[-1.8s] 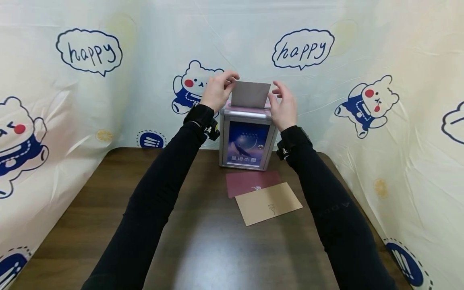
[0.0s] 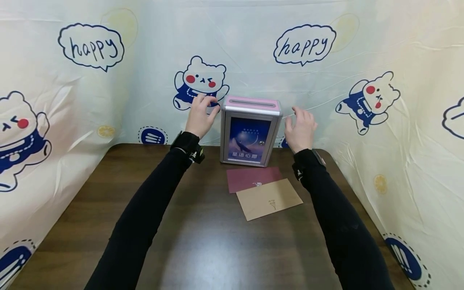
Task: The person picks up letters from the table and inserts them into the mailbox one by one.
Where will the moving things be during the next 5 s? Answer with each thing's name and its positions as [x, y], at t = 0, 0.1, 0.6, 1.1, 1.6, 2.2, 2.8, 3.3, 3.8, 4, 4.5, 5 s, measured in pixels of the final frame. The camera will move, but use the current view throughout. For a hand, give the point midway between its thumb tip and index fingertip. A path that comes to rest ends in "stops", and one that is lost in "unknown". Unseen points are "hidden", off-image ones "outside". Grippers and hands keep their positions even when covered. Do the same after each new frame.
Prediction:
dark red envelope: [254, 178] [254, 178] [254, 178] [254, 178] [256, 178] [255, 180] [251, 173] [247, 165] [244, 156] [243, 154] [244, 150] [248, 140]
left hand: [216, 104] [212, 111] [212, 147] [228, 173] [236, 179] [234, 180] [233, 171] [231, 162] [225, 157] [229, 161] [232, 158] [234, 144]
right hand: [290, 111] [293, 118] [292, 144] [286, 153] [278, 159] [275, 163] [262, 162] [257, 159] [256, 155] [256, 154] [257, 152] [262, 144]

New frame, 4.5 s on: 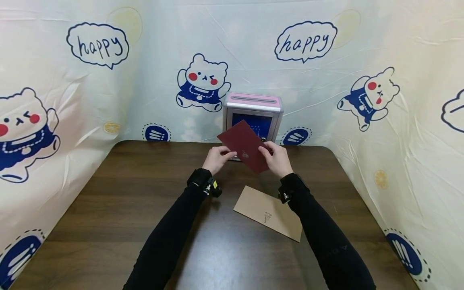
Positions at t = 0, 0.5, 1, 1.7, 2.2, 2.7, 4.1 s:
dark red envelope: [245, 146] [249, 136] [255, 110] [258, 68] [256, 66] [258, 72] [257, 92]
left hand: [234, 154] [235, 140] [238, 113] [239, 70] [236, 65] [239, 68] [240, 80]
right hand: [258, 148] [263, 140] [268, 116] [273, 75] [270, 71] [271, 77] [274, 88]

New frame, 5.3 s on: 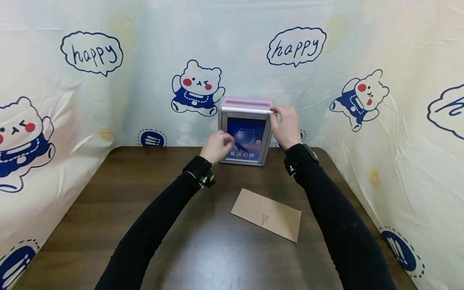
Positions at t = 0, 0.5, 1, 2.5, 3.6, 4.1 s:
tan kraft envelope: [267, 214] [267, 214] [266, 214] [264, 207] [253, 171] [248, 147]
left hand: [232, 144] [241, 196] [244, 206] [239, 199] [242, 179] [235, 153]
right hand: [271, 110] [272, 148] [268, 170] [264, 199] [261, 169] [260, 151]

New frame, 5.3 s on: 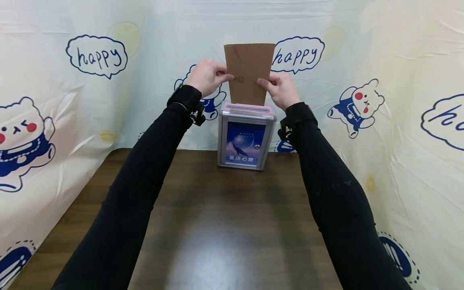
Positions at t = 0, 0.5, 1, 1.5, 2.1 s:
tan kraft envelope: [249, 75] [250, 83] [254, 90] [250, 95] [247, 103]
left hand: [226, 79] [233, 85] [237, 81] [239, 80] [235, 97]
right hand: [255, 80] [256, 88] [256, 98] stops

